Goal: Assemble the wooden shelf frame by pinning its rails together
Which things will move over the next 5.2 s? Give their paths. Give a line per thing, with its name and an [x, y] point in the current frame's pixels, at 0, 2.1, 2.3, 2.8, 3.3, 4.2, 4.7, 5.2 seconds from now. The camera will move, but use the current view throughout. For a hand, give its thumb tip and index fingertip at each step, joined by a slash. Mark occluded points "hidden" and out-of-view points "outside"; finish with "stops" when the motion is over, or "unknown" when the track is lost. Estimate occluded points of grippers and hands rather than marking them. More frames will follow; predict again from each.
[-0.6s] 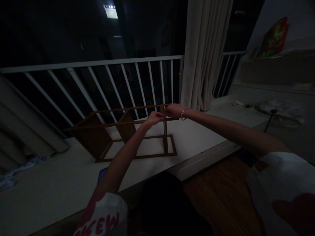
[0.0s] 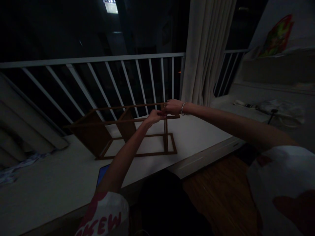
small metal hex key: hidden hidden [172, 113] [179, 105] [156, 110] [170, 116] stops
left hand: [167, 118]/[166, 116] [168, 119]/[166, 118] [164, 117]/[164, 115] [147, 116]/[143, 118] [147, 116]/[142, 121] [146, 116]/[142, 121] [147, 116]/[144, 122] [148, 116]/[145, 121]

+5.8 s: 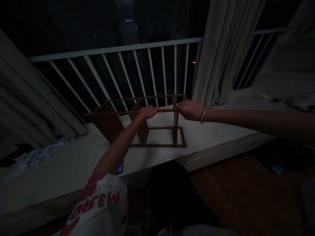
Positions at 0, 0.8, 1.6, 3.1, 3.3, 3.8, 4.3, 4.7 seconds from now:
right hand: [181, 112]/[178, 112] [170, 109]/[169, 108] [167, 105]/[167, 102] [190, 108]/[187, 107] [191, 108]/[186, 108] [186, 110]/[184, 111] [174, 109]/[176, 108] [171, 111]/[173, 106]

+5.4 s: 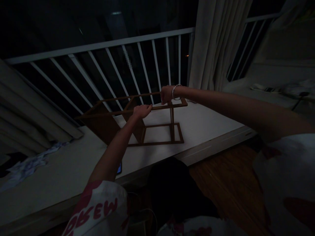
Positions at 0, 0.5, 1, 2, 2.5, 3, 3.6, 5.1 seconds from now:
small metal hex key: hidden hidden hidden [172, 100] [173, 98] [175, 100] [176, 101] [177, 104]
right hand: [162, 106]/[165, 102] [163, 104]/[166, 101] [162, 103]/[168, 101] [170, 99]/[173, 100] [173, 98]/[177, 99] [176, 98]/[179, 100] [182, 103]/[179, 101] [182, 107]/[181, 105]

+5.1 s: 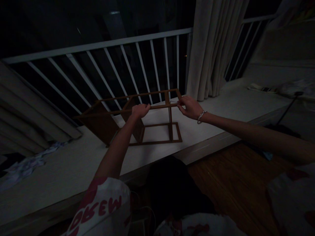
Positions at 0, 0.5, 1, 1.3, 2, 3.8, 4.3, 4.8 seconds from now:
right hand: [179, 106]/[178, 105] [178, 106]/[178, 105] [180, 104]/[177, 106] [177, 106]/[176, 108] [167, 105]/[167, 108] [162, 99]/[162, 96] [164, 100]/[166, 98] [168, 99]/[169, 98]

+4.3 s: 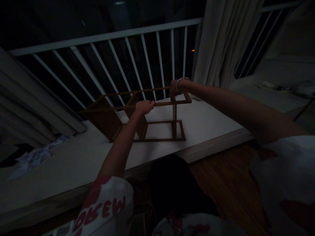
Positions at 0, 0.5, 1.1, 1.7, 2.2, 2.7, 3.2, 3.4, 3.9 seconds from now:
small metal hex key: hidden [175, 96] [176, 97] [177, 96] [179, 96] [180, 99] stops
left hand: [154, 103]/[152, 108] [155, 103]/[152, 109] [160, 105]/[154, 111] stops
right hand: [169, 97]/[172, 95] [174, 96]/[175, 95] [174, 96]/[177, 96] [176, 96]/[179, 96] [183, 98]/[184, 97] [187, 100]/[188, 99] [188, 102]/[189, 101] [185, 107]/[187, 101] [186, 101]/[185, 100]

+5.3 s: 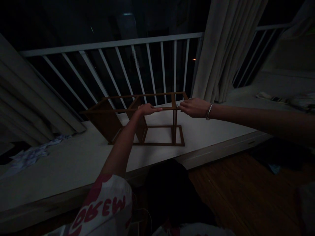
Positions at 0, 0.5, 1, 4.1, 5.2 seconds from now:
right hand: [184, 111]/[182, 109] [180, 111]/[179, 111] [175, 110]/[175, 110] [171, 102]/[174, 101] [183, 101]/[186, 103]

